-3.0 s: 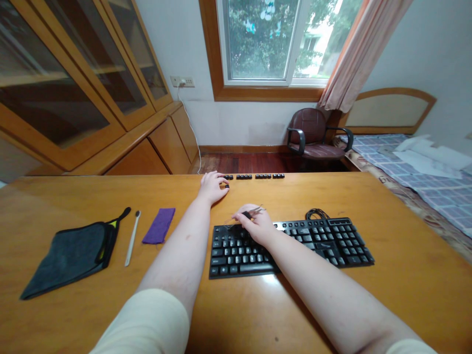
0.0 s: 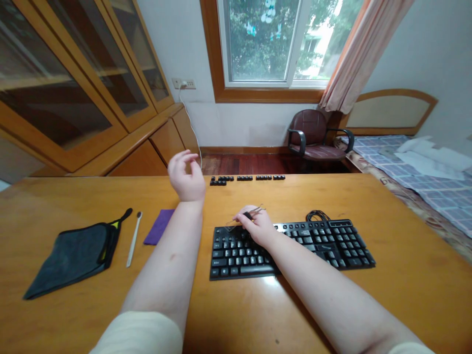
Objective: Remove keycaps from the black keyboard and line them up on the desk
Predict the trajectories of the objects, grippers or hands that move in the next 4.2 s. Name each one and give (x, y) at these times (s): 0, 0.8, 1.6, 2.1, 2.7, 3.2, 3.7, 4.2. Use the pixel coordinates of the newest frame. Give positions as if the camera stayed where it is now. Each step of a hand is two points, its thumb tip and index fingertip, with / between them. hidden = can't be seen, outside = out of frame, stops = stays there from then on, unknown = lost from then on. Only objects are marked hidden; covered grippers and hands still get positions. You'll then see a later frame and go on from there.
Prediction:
wire keycap puller with black handle: (248, 215) (244, 213) (237, 226) (239, 229) (239, 228) (239, 228) (246, 224) (246, 226)
left hand: (193, 164)/(198, 158) (240, 240)/(241, 227) (243, 246)/(242, 233) (242, 247)/(244, 229) (243, 246)/(242, 231) (244, 247)/(243, 230) (246, 252)/(245, 226) (245, 257)/(245, 229)
right hand: (238, 216)/(234, 222) (237, 215)/(238, 218) (232, 235)/(234, 239) (234, 240)/(239, 243) (231, 238)/(235, 239) (232, 239)/(235, 239) (241, 235)/(243, 236) (242, 239)/(241, 238)

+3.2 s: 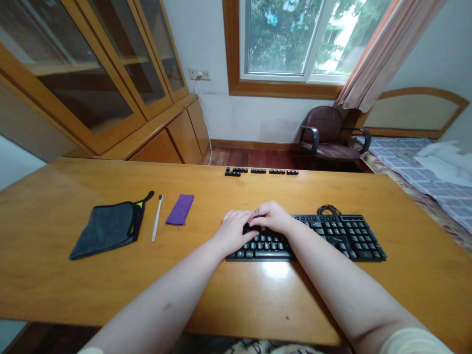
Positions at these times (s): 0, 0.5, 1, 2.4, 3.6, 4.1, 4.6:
wire keycap puller with black handle: (255, 215) (262, 212) (261, 215) (264, 201) (261, 211) (258, 214) (267, 205)
black keycap: hidden hidden hidden (247, 216) (244, 212) (239, 206) (226, 191)
left hand: (258, 234)/(257, 219) (260, 239)/(259, 215) (259, 242)/(259, 217) (252, 221)/(252, 210) (245, 210)/(246, 208) (239, 206)/(240, 202) (232, 194)/(229, 189)
right hand: (249, 224)/(250, 226) (257, 222)/(258, 223) (258, 225)/(256, 225) (255, 205)/(255, 213) (251, 217)/(246, 215) (249, 222)/(244, 218) (255, 208)/(250, 207)

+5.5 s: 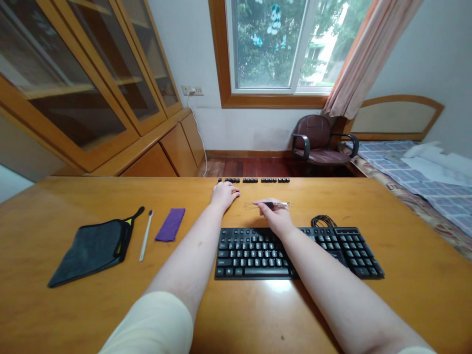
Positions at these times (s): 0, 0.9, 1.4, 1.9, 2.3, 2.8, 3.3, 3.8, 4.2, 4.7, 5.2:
left hand: (239, 194)/(239, 192) (237, 189)/(238, 188) (236, 186)/(237, 183) (235, 179)/(235, 178) (236, 188)/(236, 185) (236, 186)/(236, 184) (235, 186)/(234, 184) (235, 186)/(235, 183) (235, 186)/(235, 183) (235, 186)/(235, 183) (221, 179)/(224, 175)

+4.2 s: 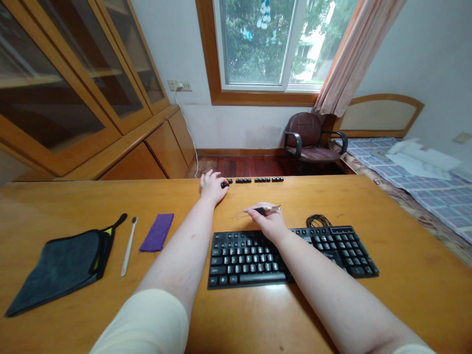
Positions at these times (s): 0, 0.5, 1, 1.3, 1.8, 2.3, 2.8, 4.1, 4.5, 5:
wire keycap puller with black handle: (260, 210) (260, 210) (260, 211) (260, 210) (260, 211) (260, 210) (258, 208) (238, 228) (236, 235) (239, 236)
left hand: (227, 187)/(227, 184) (227, 187)/(227, 184) (212, 180)/(215, 176) (220, 185)/(223, 180) (221, 185)/(224, 181) (221, 185)/(223, 181) (209, 164)/(217, 155) (282, 303)/(291, 278) stops
right hand: (248, 211)/(244, 212) (248, 211)/(244, 212) (248, 211)/(244, 212) (247, 211)/(244, 213) (247, 211)/(244, 213) (247, 211)/(244, 213) (246, 208)/(246, 208) (232, 236)/(236, 234) (230, 244)/(237, 242) (234, 249)/(234, 248)

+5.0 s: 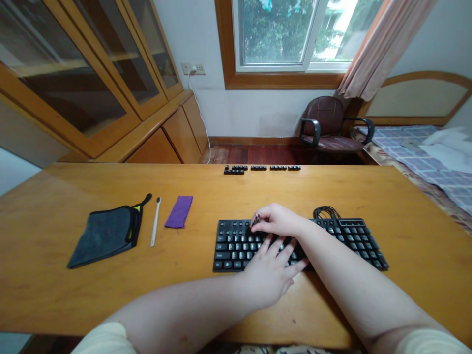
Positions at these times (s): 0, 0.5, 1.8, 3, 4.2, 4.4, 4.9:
wire keycap puller with black handle: (256, 219) (254, 222) (277, 190) (272, 193) stops
left hand: (298, 283)/(308, 260) (292, 272)/(292, 251) (257, 206)/(254, 195) (257, 209)/(261, 203) (260, 209)/(262, 202) (261, 210)/(266, 205) (262, 211)/(258, 204)
right hand: (252, 231)/(251, 230) (245, 230)/(250, 229) (274, 188)/(268, 195) (268, 194)/(262, 197) (266, 194)/(263, 201) stops

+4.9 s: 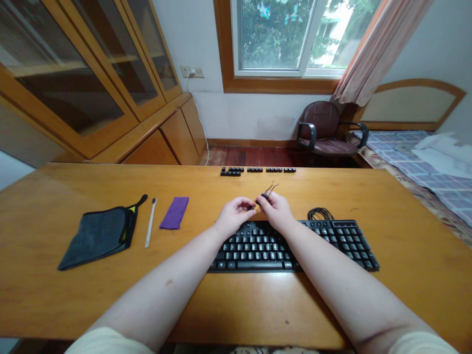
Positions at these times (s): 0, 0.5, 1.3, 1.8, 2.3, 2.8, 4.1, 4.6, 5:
black keycap: (250, 206) (242, 196) (246, 201) (241, 189) (253, 182) (245, 182) (245, 174) stops
left hand: (257, 212)/(253, 205) (243, 197)/(244, 191) (246, 205)/(250, 198) (241, 192)/(244, 187) (254, 183)/(256, 180) (247, 185)/(250, 178) (245, 177)/(245, 175) (245, 176)/(245, 173) (242, 175)/(245, 173)

